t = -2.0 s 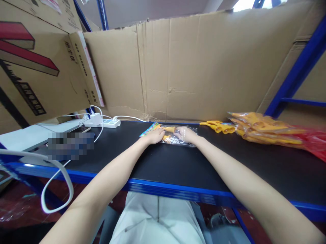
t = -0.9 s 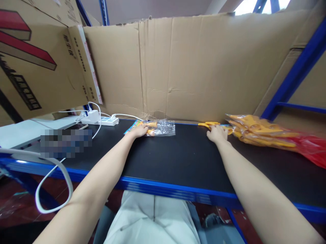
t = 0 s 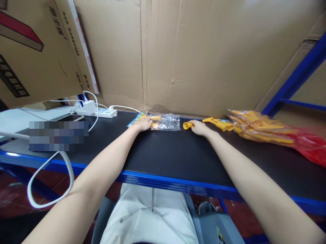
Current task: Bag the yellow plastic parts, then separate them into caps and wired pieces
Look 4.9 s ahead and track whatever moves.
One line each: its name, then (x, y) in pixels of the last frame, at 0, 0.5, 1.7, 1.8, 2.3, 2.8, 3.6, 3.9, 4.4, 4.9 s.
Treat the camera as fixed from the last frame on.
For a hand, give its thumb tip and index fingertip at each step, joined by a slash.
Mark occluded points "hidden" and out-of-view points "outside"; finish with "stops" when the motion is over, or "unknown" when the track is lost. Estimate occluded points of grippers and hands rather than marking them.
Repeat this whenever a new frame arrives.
clear plastic bag with colorful header: (159, 122) (161, 123) (163, 128) (163, 128) (159, 127) (157, 127) (161, 129) (164, 129) stops
yellow plastic part: (193, 125) (186, 124) (182, 127) (181, 127) (190, 130) (194, 129) (180, 123) (184, 124) (178, 126) (167, 127)
left hand: (152, 120)/(153, 121) (154, 121)/(154, 120) (166, 121)/(163, 119) (168, 124)/(163, 118) (178, 134)/(174, 124) (172, 133)/(174, 121) (159, 116)/(158, 117) (160, 122)/(158, 124) (161, 123)/(160, 124) (161, 121)/(161, 121)
right hand: (192, 125)/(187, 122) (189, 126)/(188, 126) (178, 130)/(176, 131) (177, 130)/(175, 130) (187, 134)/(186, 132) (191, 132)/(191, 130) (178, 124)/(177, 124) (183, 126)/(183, 125) (176, 128)/(177, 128) (172, 129)/(168, 127)

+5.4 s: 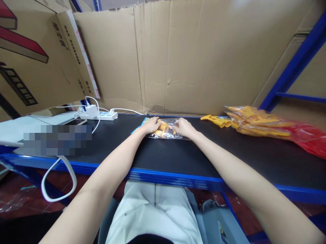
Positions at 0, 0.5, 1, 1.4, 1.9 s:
left hand: (161, 122)/(159, 118) (162, 121)/(159, 116) (164, 123)/(162, 117) (161, 122)/(159, 118) (154, 120)/(152, 116)
right hand: (172, 127)/(174, 125) (172, 126)/(171, 122) (174, 126)/(174, 124) (181, 123)/(179, 122) (208, 124)/(210, 122)

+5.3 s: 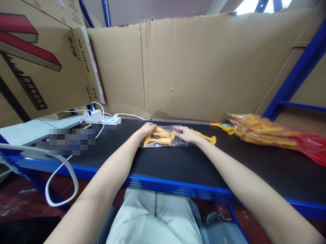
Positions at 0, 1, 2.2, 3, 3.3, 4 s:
left hand: (157, 126)/(157, 129) (158, 128)/(155, 129) (161, 128)/(158, 124) (162, 127)/(161, 122) (160, 127)/(160, 126) (160, 128)/(159, 130)

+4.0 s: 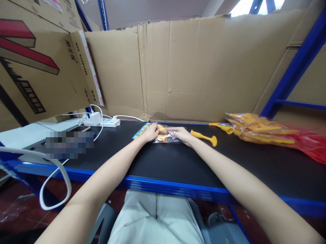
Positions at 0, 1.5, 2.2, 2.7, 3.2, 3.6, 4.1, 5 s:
yellow plastic part: (204, 137) (175, 131) (168, 135) (167, 137) (165, 136) hidden hidden hidden
left hand: (159, 129)/(158, 131) (156, 130)/(156, 131) (152, 126)/(151, 127) (160, 129)/(157, 126) (159, 128)/(156, 125) (157, 126)/(156, 124) (156, 128)/(159, 127) (150, 126)/(152, 126)
right hand: (169, 132)/(165, 130) (175, 136)/(172, 133) (171, 138)/(167, 135) (169, 132)/(166, 130) (174, 135)/(170, 134) (177, 136)/(175, 135) (203, 120)/(202, 118) (216, 132)/(221, 127)

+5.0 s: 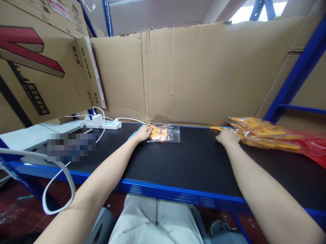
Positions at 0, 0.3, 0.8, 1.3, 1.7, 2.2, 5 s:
clear plastic bag with colorful header: (158, 134) (158, 134) (158, 134) (161, 137) (163, 136) (164, 138) (164, 139)
yellow plastic part: (222, 129) (209, 131) (192, 137) (179, 133) (171, 136) (176, 140) (169, 142)
left hand: (152, 129)/(154, 129) (152, 129)/(154, 129) (152, 129)/(154, 129) (155, 130)/(157, 130) (159, 130)/(162, 130) (170, 134)/(172, 135) (166, 134)/(167, 134)
right hand: (218, 136)/(223, 131) (205, 134)/(206, 132) (195, 136)/(191, 133) (185, 134)/(181, 133) (175, 139)/(172, 138) (178, 141)/(182, 144) (170, 141)/(171, 140)

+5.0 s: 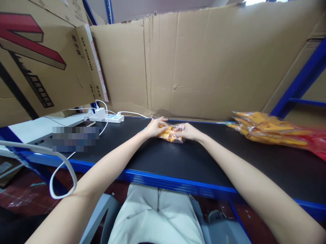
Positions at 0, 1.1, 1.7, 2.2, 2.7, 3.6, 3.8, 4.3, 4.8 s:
clear plastic bag with colorful header: (167, 133) (163, 132) (164, 128) (163, 129) (162, 134) (173, 144) (172, 142) (170, 143) (169, 144)
left hand: (169, 128)/(170, 128) (165, 125)/(166, 123) (163, 124)/(162, 123) (164, 126)/(162, 122) (158, 121)/(155, 124) (166, 125)/(163, 126) (162, 125)/(162, 125) (161, 128)/(161, 127) (155, 130)/(157, 128)
right hand: (172, 135)/(173, 134) (172, 124)/(168, 128) (172, 124)/(176, 128) (177, 128)/(181, 131) (183, 128)/(185, 130) (184, 125)/(186, 120) (184, 124)/(185, 120) (181, 129)/(180, 128) (183, 131)/(182, 129)

